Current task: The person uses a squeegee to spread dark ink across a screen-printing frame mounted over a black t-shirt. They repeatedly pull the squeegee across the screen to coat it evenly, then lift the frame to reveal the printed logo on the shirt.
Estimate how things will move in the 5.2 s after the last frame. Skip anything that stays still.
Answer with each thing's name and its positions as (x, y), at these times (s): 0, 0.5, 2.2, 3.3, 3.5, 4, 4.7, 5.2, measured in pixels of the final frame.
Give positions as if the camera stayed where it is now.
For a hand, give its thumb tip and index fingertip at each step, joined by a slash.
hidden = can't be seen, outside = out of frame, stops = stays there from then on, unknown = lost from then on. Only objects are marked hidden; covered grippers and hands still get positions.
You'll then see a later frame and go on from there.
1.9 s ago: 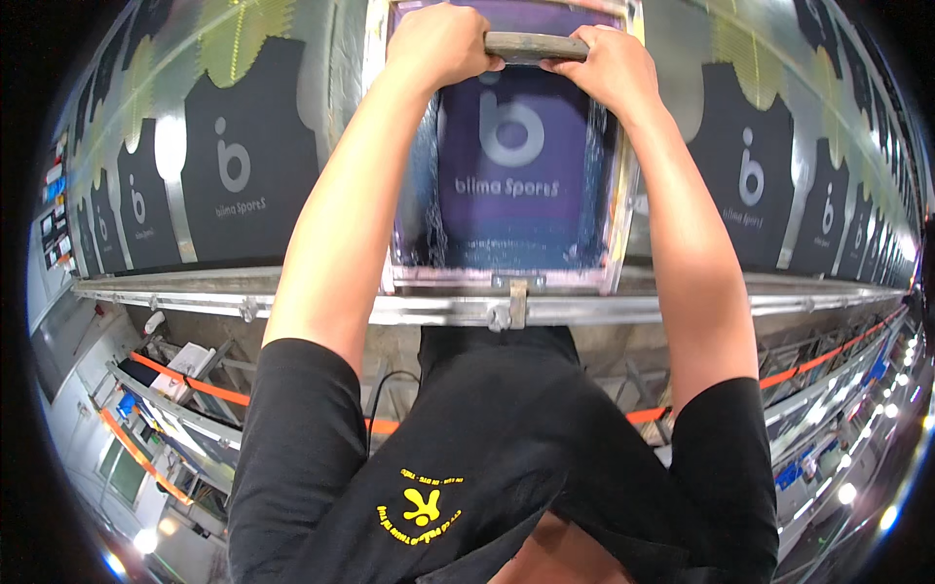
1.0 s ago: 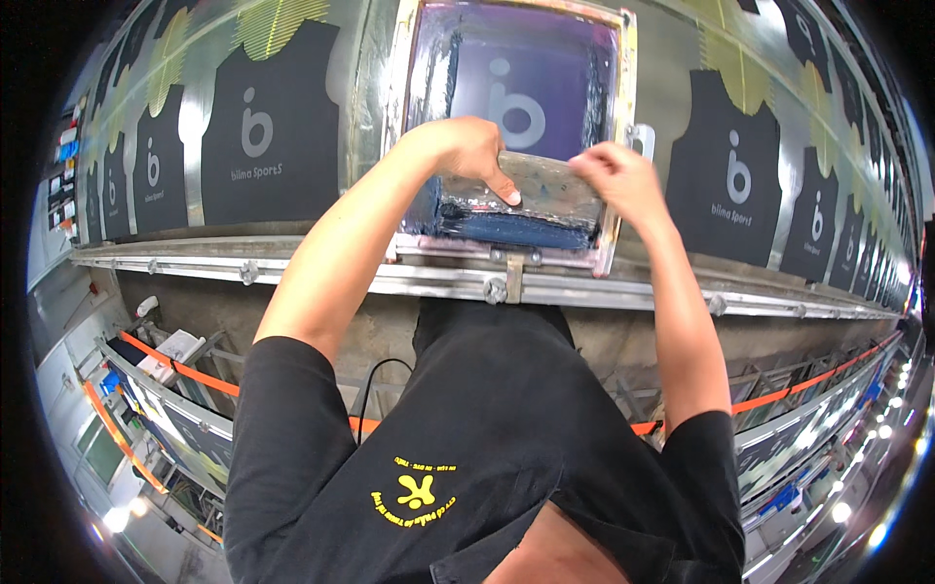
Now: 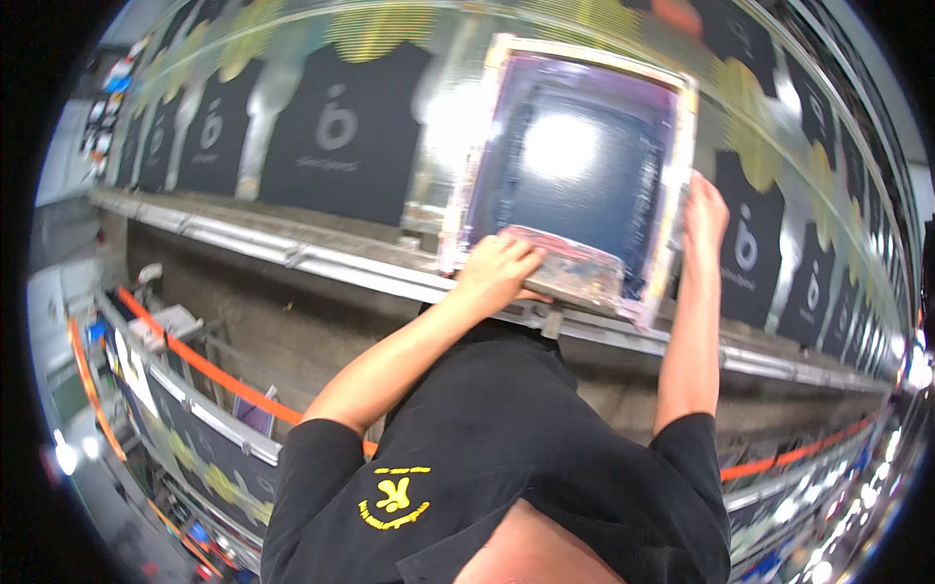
screen-printing frame with purple mesh: (573, 178) (393, 132) (345, 133) stops
wooden-handled squeegee: (558, 269) (374, 222) (317, 202) (347, 110) (324, 195) (323, 174) (318, 195) (357, 76)
left hand: (543, 301)/(541, 252) (345, 233)/(355, 205) (295, 205)/(295, 189) (334, 121)/(325, 110) (305, 198)/(303, 184) (310, 187)/(300, 171) (303, 199)/(298, 181) (342, 93)/(331, 79)
right hand: (695, 175)/(692, 176) (512, 139)/(519, 135) outside/(135, 516) (365, 118)/(378, 109) (353, 206)/(348, 187) (347, 186)/(358, 167) (343, 201)/(349, 181) (368, 89)/(395, 79)

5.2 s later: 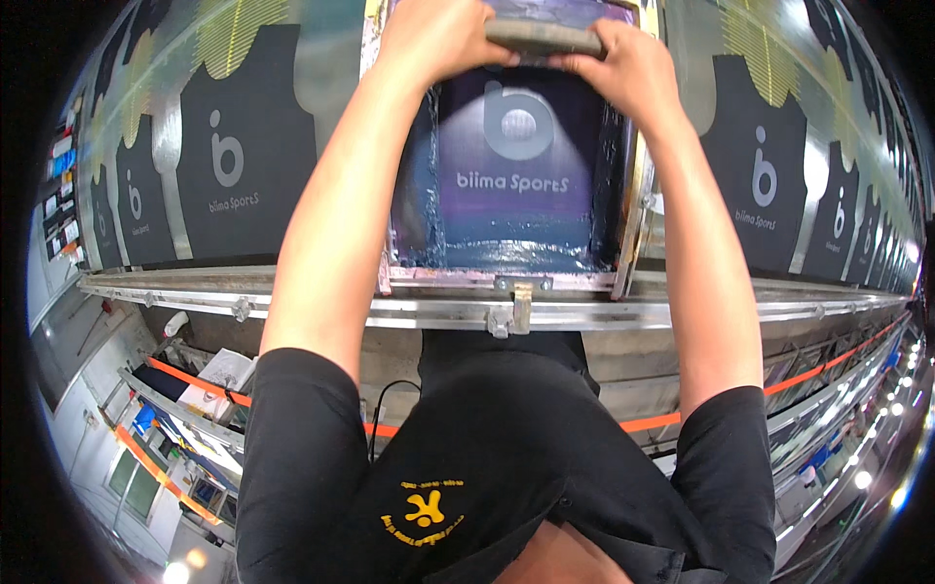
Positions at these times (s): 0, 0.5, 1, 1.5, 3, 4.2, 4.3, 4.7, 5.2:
screen-printing frame with purple mesh: (511, 134) (511, 134) (511, 134) (519, 126) (448, 134) (428, 139) stops
wooden-handled squeegee: (532, 38) (510, 216) (531, 176) (537, 22) (443, 239) (442, 180) (438, 241) (433, 286) (456, 50)
left hand: (510, 63)/(473, 37) (483, 237)/(445, 212) (511, 192)/(476, 149) (511, 47)/(499, 21) (388, 252)/(408, 219) (407, 191)/(394, 172) (393, 241)/(397, 222) (404, 297)/(388, 267) (434, 74)/(398, 57)
right hand: (559, 63)/(598, 52) (532, 235)/(564, 219) (627, 136)/(623, 140) (666, 127)/(662, 132) (588, 136)/(608, 129) (480, 194)/(496, 178) (480, 251)/(485, 238) (473, 298)/(486, 283) (487, 73)/(516, 53)

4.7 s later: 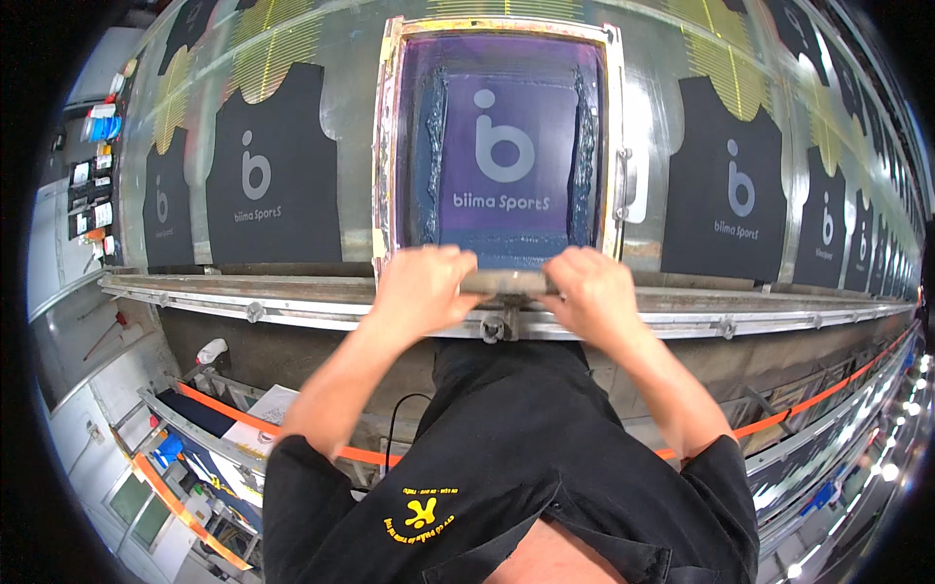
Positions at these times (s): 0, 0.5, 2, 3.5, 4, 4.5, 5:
screen-printing frame with purple mesh: (501, 149) (501, 149) (501, 149) (434, 147) (270, 178) (294, 176) (255, 183)
wooden-handled squeegee: (507, 282) (518, 81) (536, 221) (448, 264) (263, 268) (260, 105) (263, 94)
left hand: (478, 294)/(463, 265) (502, 101)/(470, 85) (519, 252)/(493, 221) (405, 274)/(418, 245) (247, 281)/(250, 256) (243, 125)/(244, 114) (257, 112)/(249, 101)
right hand: (543, 293)/(557, 274) (544, 101)/(566, 85) (549, 245)/(588, 228) (613, 93)/(611, 100) (367, 132)/(381, 128) (356, 145)/(382, 138) (264, 112)/(287, 84)

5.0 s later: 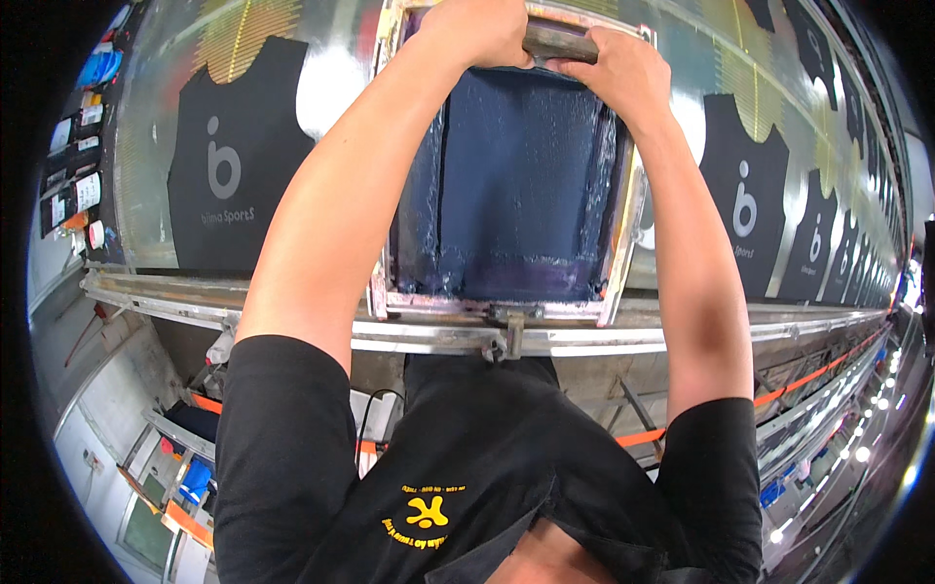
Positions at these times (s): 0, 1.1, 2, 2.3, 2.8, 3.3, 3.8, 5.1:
screen-printing frame with purple mesh: (511, 164) (511, 164) (511, 164) (511, 164) (511, 164) (512, 162) (514, 172) (245, 171)
wooden-handled squeegee: (544, 44) (552, 52) (552, 52) (517, 262) (502, 239) (540, 46) (508, 285) (227, 84)
left hand: (519, 62)/(493, 37) (529, 89)/(492, 53) (525, 67)/(491, 44) (493, 263)/(470, 247) (495, 262)/(462, 227) (525, 65)/(507, 36) (478, 304)/(484, 278) (206, 111)/(209, 95)
right hand: (553, 73)/(585, 53) (568, 80)/(598, 68) (568, 76)/(598, 65) (536, 267)/(563, 250) (535, 223)/(558, 210) (662, 169)/(659, 169) (685, 140)/(678, 139) (339, 142)/(366, 131)

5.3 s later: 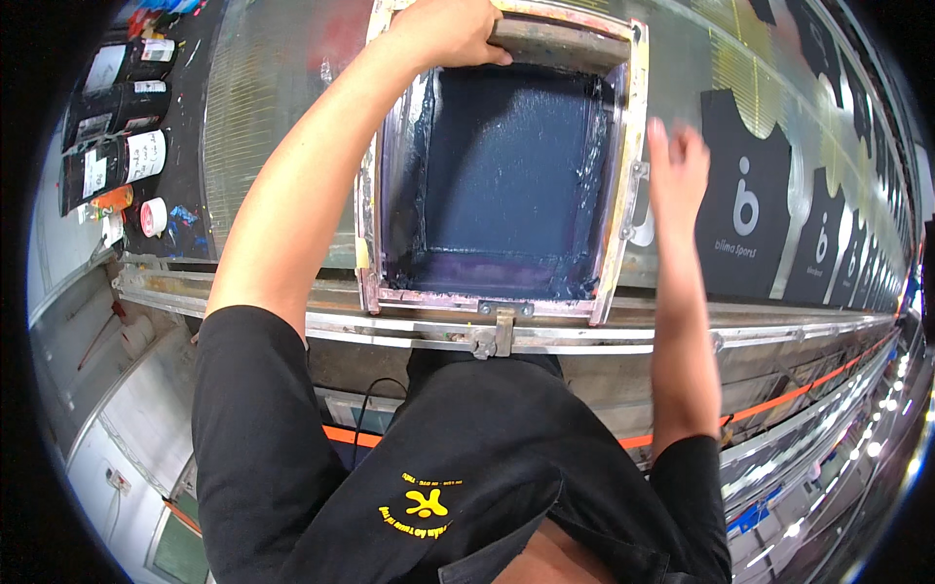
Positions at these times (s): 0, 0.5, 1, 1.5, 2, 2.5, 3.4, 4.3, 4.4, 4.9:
screen-printing frame with purple mesh: (504, 158) (504, 158) (504, 158) (504, 158) (504, 158) (504, 158) (504, 158) (507, 153) (498, 153) (535, 140)
wooden-handled squeegee: (544, 41) (522, 147) (497, 318) (538, 63) (523, 121) (503, 245) (531, 130) (499, 204) (487, 259) (369, 191)
left hand: (501, 58)/(477, 35) (487, 164)/(463, 142) (447, 320)/(451, 299) (507, 81)/(487, 54) (484, 152)/(455, 121) (471, 251)/(457, 235) (509, 161)/(466, 116) (486, 230)/(497, 194) (473, 282)/(486, 254) (373, 206)/(369, 175)
right hand: (648, 124)/(672, 118) (553, 171)/(578, 158) (538, 337)/(545, 316) (560, 86)/(588, 75) (544, 150)/(588, 134) (537, 261)/(554, 239) (661, 155)/(656, 155) (655, 150)/(657, 140) (651, 148)/(654, 136) (726, 180)/(717, 168)

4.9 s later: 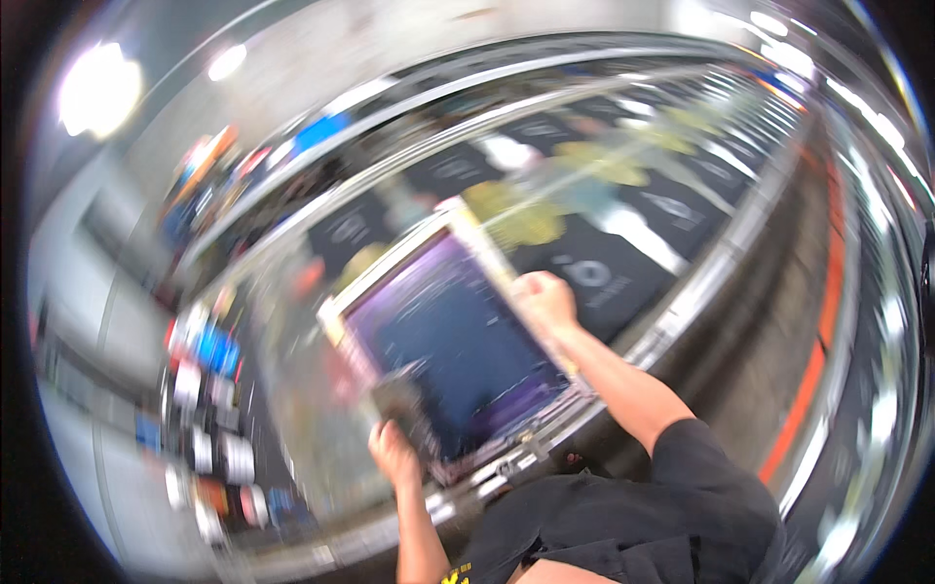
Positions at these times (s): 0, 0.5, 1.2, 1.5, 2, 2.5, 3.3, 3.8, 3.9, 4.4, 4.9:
screen-printing frame with purple mesh: (453, 347) (598, 371) outside outside outside outside outside outside outside outside outside
wooden-handled squeegee: (406, 416) (455, 373) (783, 543) outside outside outside outside outside outside hidden outside
left hand: (409, 415)/(404, 414) (430, 357)/(453, 351) (810, 533)/(795, 525) outside outside outside outside outside outside unknown
right hand: (530, 284)/(531, 285) (695, 375)/(692, 365) unknown

